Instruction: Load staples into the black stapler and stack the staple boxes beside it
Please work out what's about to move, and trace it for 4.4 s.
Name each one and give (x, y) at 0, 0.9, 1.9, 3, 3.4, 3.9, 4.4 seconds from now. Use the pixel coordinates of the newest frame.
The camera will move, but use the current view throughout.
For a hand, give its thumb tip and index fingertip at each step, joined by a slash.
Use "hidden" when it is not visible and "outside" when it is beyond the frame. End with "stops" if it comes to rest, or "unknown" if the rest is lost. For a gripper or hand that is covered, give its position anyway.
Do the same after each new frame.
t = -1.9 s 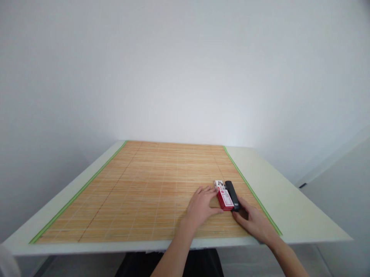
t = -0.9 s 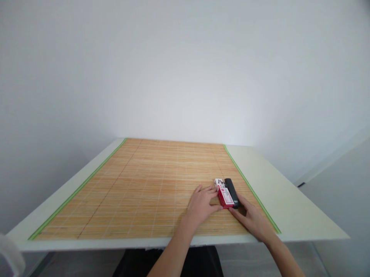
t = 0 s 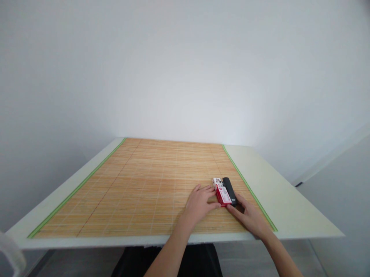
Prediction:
left hand: (223, 207)/(222, 191) (195, 204)/(196, 192) (178, 199)/(173, 184) stops
right hand: (230, 205)/(227, 191) (237, 209)/(240, 191) (184, 200)/(188, 185) unknown

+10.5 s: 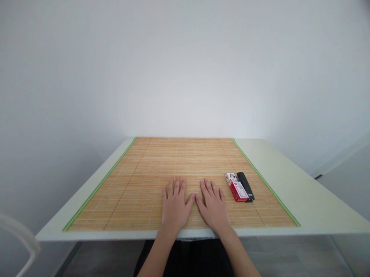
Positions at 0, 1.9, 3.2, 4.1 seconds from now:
black stapler: (246, 186) (209, 184) (214, 188) (215, 191)
red-edged staple box: (240, 191) (202, 189) (163, 197) (157, 205)
red and white staple box with sliding tray: hidden hidden (190, 198) (196, 202)
small white printed box: (231, 177) (201, 178) (195, 175) (195, 175)
left hand: (192, 195)/(187, 181) (210, 193)/(203, 175) (166, 197)/(164, 189) (197, 208)/(198, 197)
right hand: (199, 196)/(202, 182) (214, 188)/(211, 181) (214, 191)/(220, 179) (215, 197)/(216, 189)

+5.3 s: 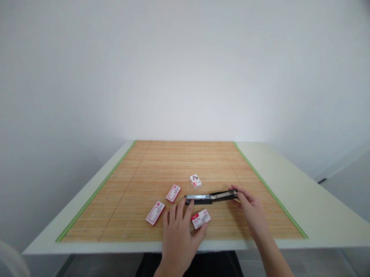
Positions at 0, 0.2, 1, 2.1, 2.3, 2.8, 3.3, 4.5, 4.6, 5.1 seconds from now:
black stapler: (210, 198) (212, 200) (212, 200) (212, 200) (212, 200) (212, 200) (212, 200) (195, 199) (196, 199) (217, 209)
red and white staple box with sliding tray: (200, 219) (200, 219) (201, 220) (196, 221) (190, 221) (197, 220) (199, 220) (199, 220) (199, 220) (189, 219)
left hand: (202, 222)/(196, 202) (198, 224)/(192, 210) (194, 229)/(194, 218) (195, 232)/(193, 217) (195, 231)/(192, 220) (195, 228)/(193, 218) (198, 229)/(196, 217) (199, 228)/(195, 203) (197, 228)/(196, 207) (196, 234)/(192, 208)
right hand: (238, 190)/(233, 185) (245, 202)/(244, 196) (212, 228)/(207, 212) (194, 204)/(192, 206) (198, 220)/(196, 223) (206, 223)/(200, 217) (207, 226)/(206, 228) (195, 201)/(190, 193) (198, 202)/(191, 194) (217, 211)/(216, 204)

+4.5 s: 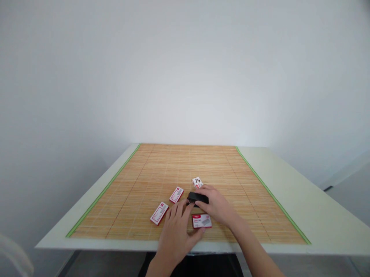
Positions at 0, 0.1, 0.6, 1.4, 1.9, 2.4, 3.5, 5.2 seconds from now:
black stapler: (198, 199) (199, 199) (220, 209) (217, 211) (220, 209) (220, 209) (219, 209) (155, 195)
red-edged staple box: (160, 213) (160, 213) (160, 213) (160, 213) (160, 213) (153, 217) (142, 199) hidden
red-edged staple box: (176, 195) (176, 195) (176, 195) (176, 195) (176, 195) (173, 189) (147, 184) (143, 185)
red and white staple box with sliding tray: (202, 221) (202, 221) (192, 220) (207, 220) (210, 218) (182, 211) (151, 192) (144, 199)
left hand: (201, 228)/(198, 205) (199, 229)/(198, 208) (199, 234)/(194, 209) (212, 234)/(211, 212) (215, 232)/(214, 212) (183, 222)/(186, 198) (179, 188)/(180, 177) (138, 190)/(141, 183)
right hand: (198, 202)/(193, 195) (200, 203)/(194, 195) (219, 213)/(218, 207) (220, 232)/(214, 216) (219, 223)/(219, 206) (218, 220)/(220, 209) (219, 220)/(222, 211) (157, 212)/(160, 196)

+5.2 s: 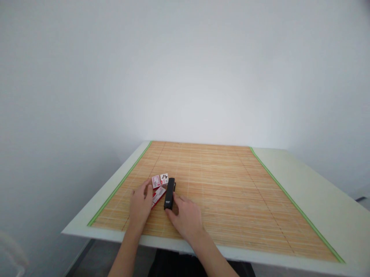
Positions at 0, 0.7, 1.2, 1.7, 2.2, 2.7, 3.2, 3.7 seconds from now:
left hand: (151, 186)/(154, 180) (153, 187)/(156, 178) (155, 188)/(159, 180) (155, 188)/(159, 181) (176, 198)/(180, 190) (207, 206)/(205, 190) stops
right hand: (169, 210)/(173, 194) (164, 210)/(170, 194) (164, 210)/(169, 194) (165, 209)/(170, 194) (203, 207)/(203, 191) (211, 206)/(216, 190) (214, 207)/(221, 191) (214, 207)/(220, 192)

